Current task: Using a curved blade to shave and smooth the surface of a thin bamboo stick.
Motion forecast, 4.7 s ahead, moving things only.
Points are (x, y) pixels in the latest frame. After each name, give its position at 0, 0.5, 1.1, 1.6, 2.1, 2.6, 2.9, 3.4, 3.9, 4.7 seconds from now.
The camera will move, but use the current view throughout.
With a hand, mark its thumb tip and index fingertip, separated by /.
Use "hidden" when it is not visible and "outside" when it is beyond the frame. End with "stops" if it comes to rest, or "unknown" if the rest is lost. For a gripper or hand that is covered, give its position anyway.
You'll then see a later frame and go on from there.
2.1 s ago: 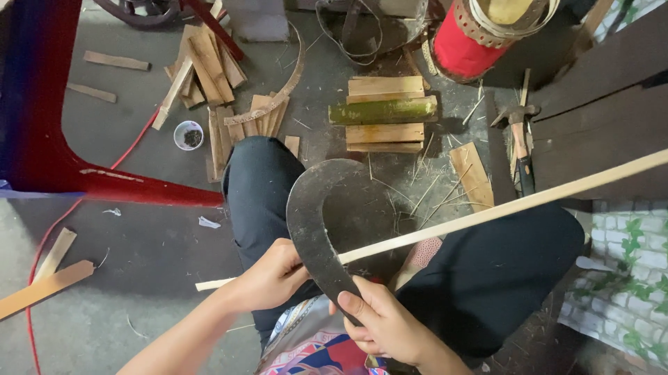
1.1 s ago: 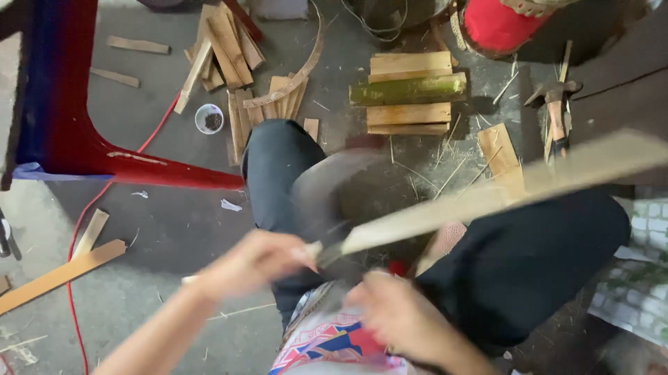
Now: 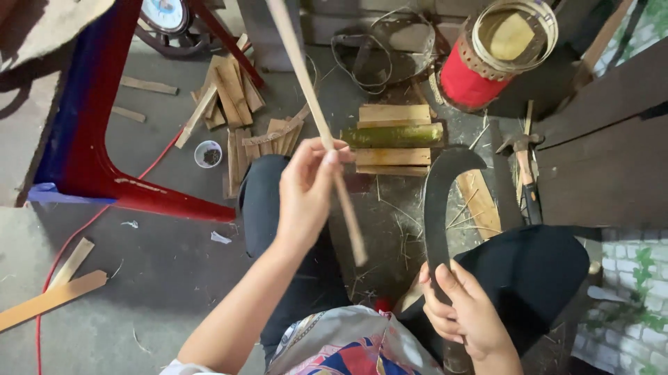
curved sickle blade with wooden handle: (438, 255) (406, 251) (415, 249) (421, 251) (418, 252) (412, 256) (413, 256) (421, 256) (407, 257) (411, 261)
long thin bamboo stick: (318, 120) (279, 260) (382, 239) (387, 235) (381, 235) (378, 240) (381, 241) (386, 240) (372, 243) (377, 252)
left hand: (335, 156)/(342, 147) (362, 230)/(366, 219) (358, 335)/(362, 322) (360, 314)/(360, 310) (341, 336)/(349, 322) (321, 344)/(320, 338) (329, 341)/(323, 339) (308, 313)/(288, 312) (274, 354)/(276, 349) (315, 335)/(323, 319)
right hand: (444, 264)/(422, 277) (411, 260)/(390, 234) (420, 257)/(403, 236) (424, 250)/(407, 225) (422, 251)/(402, 226) (415, 258)/(397, 235) (417, 261)/(398, 235) (423, 258)/(406, 226) (408, 258)/(391, 227) (416, 267)/(398, 237)

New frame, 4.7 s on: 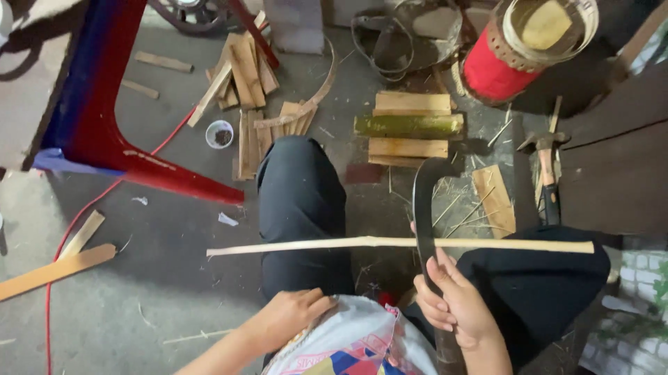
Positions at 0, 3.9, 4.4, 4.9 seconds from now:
curved sickle blade with wooden handle: (427, 253) (545, 262) stops
long thin bamboo stick: (391, 242) (488, 208) stops
right hand: (432, 259)/(414, 228) (556, 256)/(543, 218) stops

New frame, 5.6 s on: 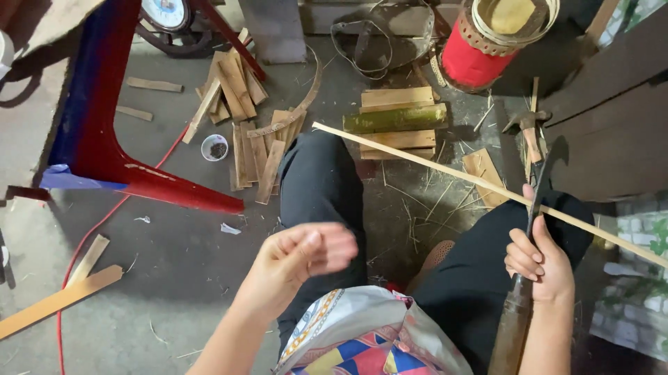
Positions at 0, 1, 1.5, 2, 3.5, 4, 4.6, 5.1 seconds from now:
curved sickle blade with wooden handle: (532, 217) (462, 215) (448, 217) (454, 216) (458, 234) (456, 264) (435, 248) (423, 226)
long thin bamboo stick: (480, 182) (394, 209) (389, 212) (396, 207) (389, 230) (405, 263) (387, 240) (371, 213)
left hand: (313, 236)/(330, 226) (349, 316)/(369, 309) unknown
right hand: (542, 218)/(525, 186) (471, 203)/(465, 216) (454, 213)/(441, 199) (459, 214)/(439, 192) (465, 235)/(441, 207) (463, 268)/(436, 228) (443, 255)/(424, 226) (430, 227)/(413, 202)

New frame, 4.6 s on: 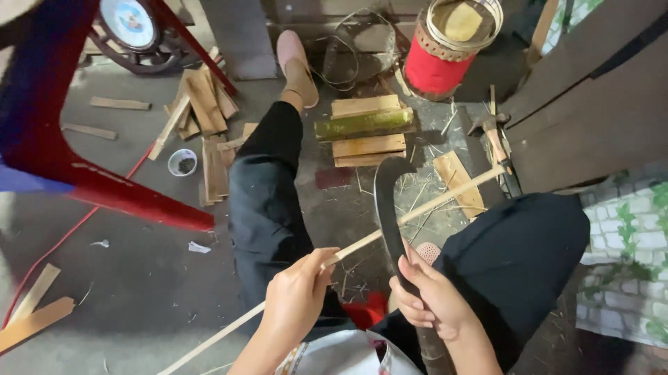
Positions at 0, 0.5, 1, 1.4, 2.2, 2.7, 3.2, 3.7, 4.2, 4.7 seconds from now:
curved sickle blade with wooden handle: (397, 253) (384, 232) (359, 235) (365, 240) (325, 274) (321, 285) (394, 236) (331, 246) (327, 246) (330, 266)
long thin bamboo stick: (350, 249) (333, 223) (355, 210) (370, 205) (357, 229) (355, 235) (311, 216) (343, 208) (350, 206) (365, 235)
left hand: (325, 276)/(332, 253) (319, 244)/(315, 225) (325, 236)/(325, 233) (325, 232)/(328, 238) (306, 259)/(309, 268) (298, 268)/(287, 282) (290, 234)/(298, 241) (307, 235)/(315, 241) (310, 233)/(315, 239) (319, 258)/(315, 266)
right hand: (404, 259)/(386, 233) (390, 233)/(374, 209) (360, 236)/(355, 214) (362, 240)/(355, 218) (330, 285)/(325, 265) (336, 310)/(331, 305) (393, 248)/(383, 225) (334, 261)/(332, 237) (334, 253)/(329, 236) (334, 286)/(332, 243)

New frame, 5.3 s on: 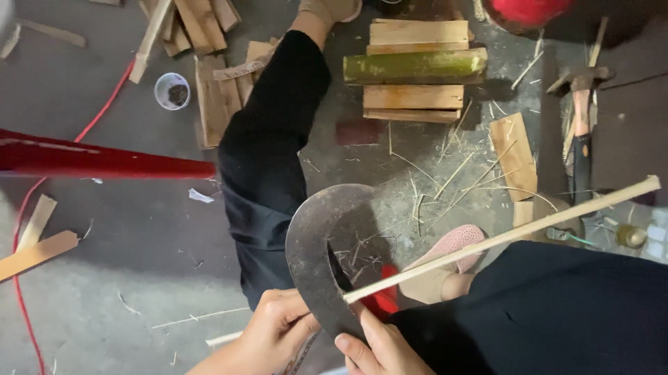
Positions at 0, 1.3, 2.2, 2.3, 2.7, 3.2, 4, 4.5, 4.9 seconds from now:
curved sickle blade with wooden handle: (331, 308) (386, 293) (381, 277) (380, 279) (401, 285) (526, 300) (509, 311) (546, 294) (526, 308)
long thin bamboo stick: (412, 273) (359, 217) (417, 238) (409, 240) (359, 223) (215, 51) (349, 115) (413, 201) (463, 238)
left hand: (324, 320)/(332, 318) (343, 239)/(348, 228) (359, 273)/(370, 258) (361, 271)/(368, 261) (345, 239)/(347, 229) (315, 105)/(300, 70) (367, 123)/(363, 87) (412, 218)/(432, 198) (454, 255)/(469, 237)
right hand: (344, 340)/(336, 300) (394, 329)/(388, 281) (379, 302)/(386, 248) (377, 307)/(389, 251) (391, 327)/(394, 260) (519, 359)/(473, 268) (510, 367)/(478, 254) (519, 349)/(502, 222) (521, 358)/(494, 252)

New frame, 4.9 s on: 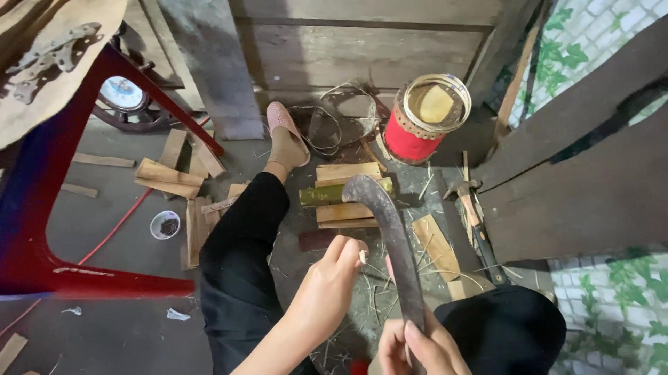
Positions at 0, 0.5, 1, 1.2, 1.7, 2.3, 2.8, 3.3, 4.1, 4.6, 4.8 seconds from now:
long thin bamboo stick: (362, 256) (385, 267) (387, 264) (386, 265) (388, 265) (391, 269) stops
left hand: (361, 268)/(364, 254) (370, 285)/(382, 262) (371, 282)/(381, 258) (371, 282)/(382, 257) stops
right hand: (408, 324)/(393, 275) (433, 335)/(399, 274) (432, 322)/(394, 271) (428, 323)/(392, 273) (429, 324)/(398, 272) (429, 329)/(400, 275) (428, 332)/(402, 275) (425, 327)/(398, 272) (430, 331)/(400, 274) stops

